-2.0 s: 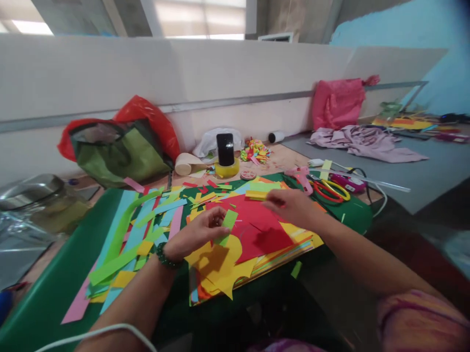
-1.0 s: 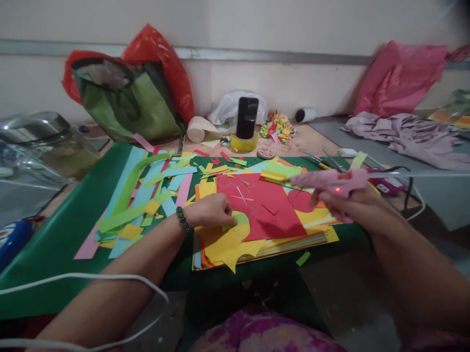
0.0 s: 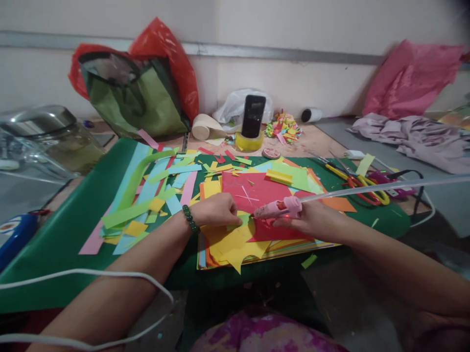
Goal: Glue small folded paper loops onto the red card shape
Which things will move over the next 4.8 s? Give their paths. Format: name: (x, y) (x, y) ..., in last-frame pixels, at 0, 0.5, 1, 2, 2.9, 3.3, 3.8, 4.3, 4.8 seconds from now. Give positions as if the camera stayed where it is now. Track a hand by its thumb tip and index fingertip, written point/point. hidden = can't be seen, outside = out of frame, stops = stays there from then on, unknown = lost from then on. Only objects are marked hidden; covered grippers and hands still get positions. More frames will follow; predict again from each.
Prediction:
pink hot glue gun: (281, 208) (279, 208) (338, 167) (333, 165) stops
green paper strip: (243, 220) (242, 221) (244, 219) (237, 174) (249, 176) (249, 179) (247, 184) (253, 185) (255, 179)
left hand: (241, 223)/(229, 225) (240, 223)/(229, 226) (240, 222)/(226, 223) (242, 176)/(232, 184) (246, 185)/(243, 196) (248, 187)/(240, 199) (250, 188)/(244, 189) (222, 169)/(223, 166) (179, 170)/(181, 170)
right hand: (273, 222)/(264, 221) (272, 222)/(266, 221) (314, 177)/(305, 185) (315, 183)/(314, 185) (249, 176)/(257, 179) (249, 179)/(258, 177) (246, 185)/(252, 176) (253, 183)/(256, 171) (254, 175)/(256, 163)

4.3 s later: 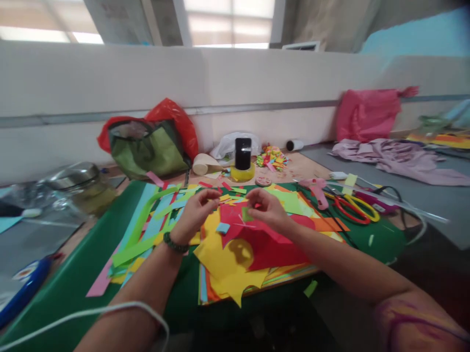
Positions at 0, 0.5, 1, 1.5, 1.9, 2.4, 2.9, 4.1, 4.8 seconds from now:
pink hot glue gun: (316, 189) (316, 189) (316, 189) (316, 189) (316, 189) (316, 189) (316, 189) (316, 189) (344, 173)
green paper strip: (247, 213) (248, 208) (243, 197) (236, 183) (213, 217) stops
light blue paper strip: hidden hidden hidden hidden hidden hidden (184, 182) (244, 243) (243, 241)
left hand: (221, 201)/(221, 198) (184, 204)/(186, 204) (225, 220)/(226, 223) (180, 212)/(183, 212) (189, 207)/(188, 199) (184, 202)/(184, 204) (182, 182)/(182, 186) (238, 242)/(237, 245) (236, 240)/(234, 245)
right hand: (247, 211)/(249, 200) (247, 204)/(248, 194) (244, 195)/(243, 181) (236, 180)/(239, 172) (217, 215)/(212, 208) (219, 203)/(217, 202) (220, 201)/(219, 202) unknown

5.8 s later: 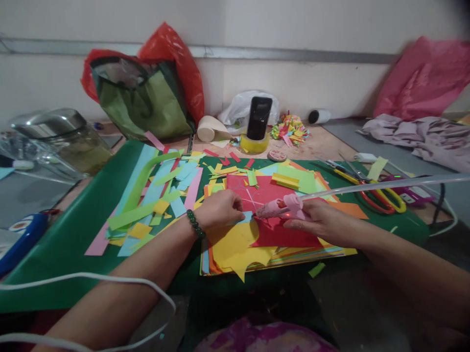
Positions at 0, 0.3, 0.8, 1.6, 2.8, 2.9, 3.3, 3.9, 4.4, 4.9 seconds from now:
pink hot glue gun: (283, 206) (281, 204) (284, 211) (338, 164) (343, 167) stops
light blue paper strip: (248, 216) (247, 216) (248, 216) (239, 185) (247, 179) (248, 180) (248, 182) (248, 184) (251, 187) (253, 186)
left hand: (241, 216)/(239, 218) (240, 216)/(238, 218) (241, 216)/(239, 217) (244, 189)/(231, 180) (253, 187)/(240, 186) (254, 188)/(242, 188) (252, 188)/(243, 191) (249, 190)/(244, 193) (250, 193)/(246, 196) (224, 172)/(224, 166)
right hand: (281, 223)/(289, 226) (277, 220)/(298, 225) (282, 226)/(302, 229) (325, 168)/(335, 184) (250, 179)/(254, 183) (250, 180)/(255, 182) (249, 183)/(255, 183) (247, 183)/(255, 183) (249, 186)/(253, 172) (252, 186)/(254, 171)

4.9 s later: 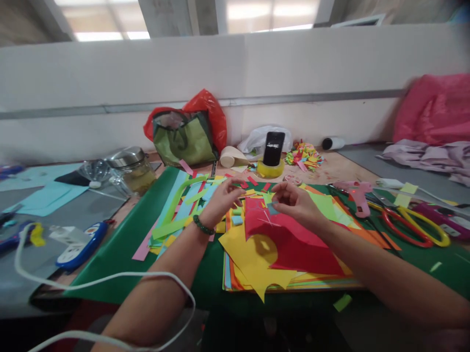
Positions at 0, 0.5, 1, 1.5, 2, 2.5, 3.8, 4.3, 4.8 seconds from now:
pink hot glue gun: (358, 194) (358, 194) (358, 194) (358, 194) (358, 194) (358, 194) (358, 194) (367, 185) (326, 231)
light blue paper strip: (272, 207) (289, 178) (252, 221) stops
light blue paper strip: hidden hidden hidden hidden (230, 190) (250, 198) (274, 237) stops
left hand: (247, 194)/(246, 189) (215, 167)/(207, 185) (213, 193)/(209, 191) (212, 183)/(210, 189) (231, 199)/(217, 203) (256, 203)/(250, 203) (269, 231)/(264, 238) (266, 236)/(268, 240) (266, 237)/(273, 241)
right hand: (271, 207)/(273, 194) (284, 176)/(285, 161) (253, 217)/(250, 206) (257, 201)/(255, 199) (234, 184)/(242, 188) (248, 198)/(254, 203) (357, 209)/(372, 218) (360, 195)/(360, 197) (322, 250)/(309, 241)

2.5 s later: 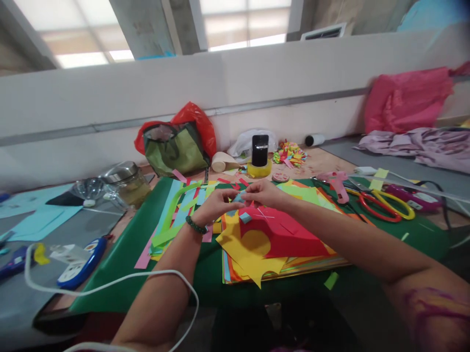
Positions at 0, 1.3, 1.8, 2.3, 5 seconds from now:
pink hot glue gun: (336, 183) (336, 183) (341, 175) (303, 216) (324, 183)
light blue paper strip: (239, 198) (266, 230) (269, 231) (270, 231) (251, 196)
left hand: (245, 201)/(240, 202) (261, 226)/(257, 233) (259, 231)/(262, 235) (259, 232)/(266, 235) (254, 197)/(247, 198)
right hand: (238, 198)/(244, 202) (335, 196)/(349, 203) (337, 184)/(338, 186) (305, 234)/(296, 229) unknown

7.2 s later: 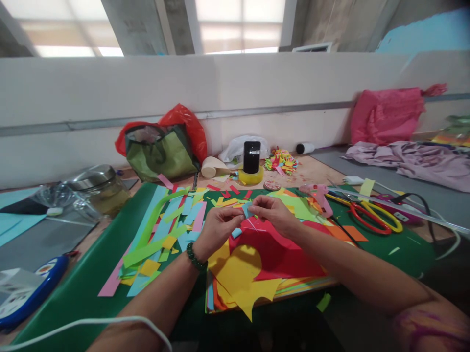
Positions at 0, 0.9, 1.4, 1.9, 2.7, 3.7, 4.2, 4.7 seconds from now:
pink hot glue gun: (319, 197) (319, 197) (319, 197) (319, 197) (319, 197) (319, 197) (320, 192) (331, 207)
light blue paper strip: (248, 210) (246, 219) (251, 221) (251, 233) stops
light blue paper strip: hidden hidden hidden hidden hidden (252, 229) (262, 249) (263, 246)
left hand: (247, 218)/(247, 222) (249, 217)/(244, 220) (204, 190)/(203, 186) (194, 207)/(191, 208) (203, 198)/(197, 203) (257, 230)/(246, 240) (256, 253)/(256, 252) (255, 255)/(265, 260)
right hand: (246, 208)/(254, 210) (244, 219)/(251, 210) (252, 220)/(251, 208) (253, 224)/(249, 220) (252, 206)/(253, 209) (266, 229)/(271, 223) (310, 201)/(321, 207) (317, 217)/(309, 215)

